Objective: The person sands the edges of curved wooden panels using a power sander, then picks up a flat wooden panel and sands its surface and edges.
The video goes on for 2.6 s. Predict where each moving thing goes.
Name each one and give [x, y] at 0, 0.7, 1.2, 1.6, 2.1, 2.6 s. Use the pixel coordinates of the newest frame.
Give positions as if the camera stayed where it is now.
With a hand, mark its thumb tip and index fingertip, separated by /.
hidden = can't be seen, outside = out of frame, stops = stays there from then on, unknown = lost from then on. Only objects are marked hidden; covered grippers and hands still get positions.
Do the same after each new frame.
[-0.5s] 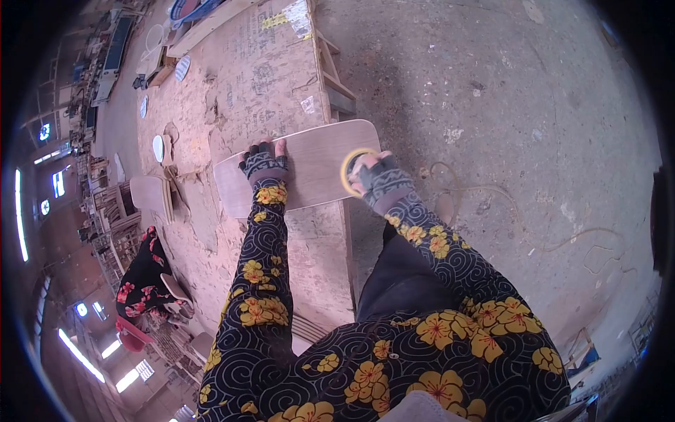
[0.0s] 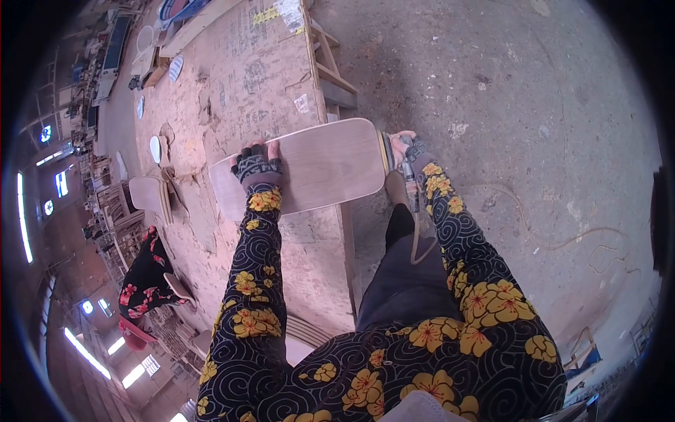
pneumatic orbital sander with yellow pad: [393, 152] [391, 135] [379, 140] [391, 130] [388, 167] [399, 181]
right hand: [390, 138]/[396, 132] [386, 124]/[396, 118] [375, 134]/[386, 118] [390, 116]/[394, 116] [385, 161]/[400, 149] [402, 167]/[410, 163]

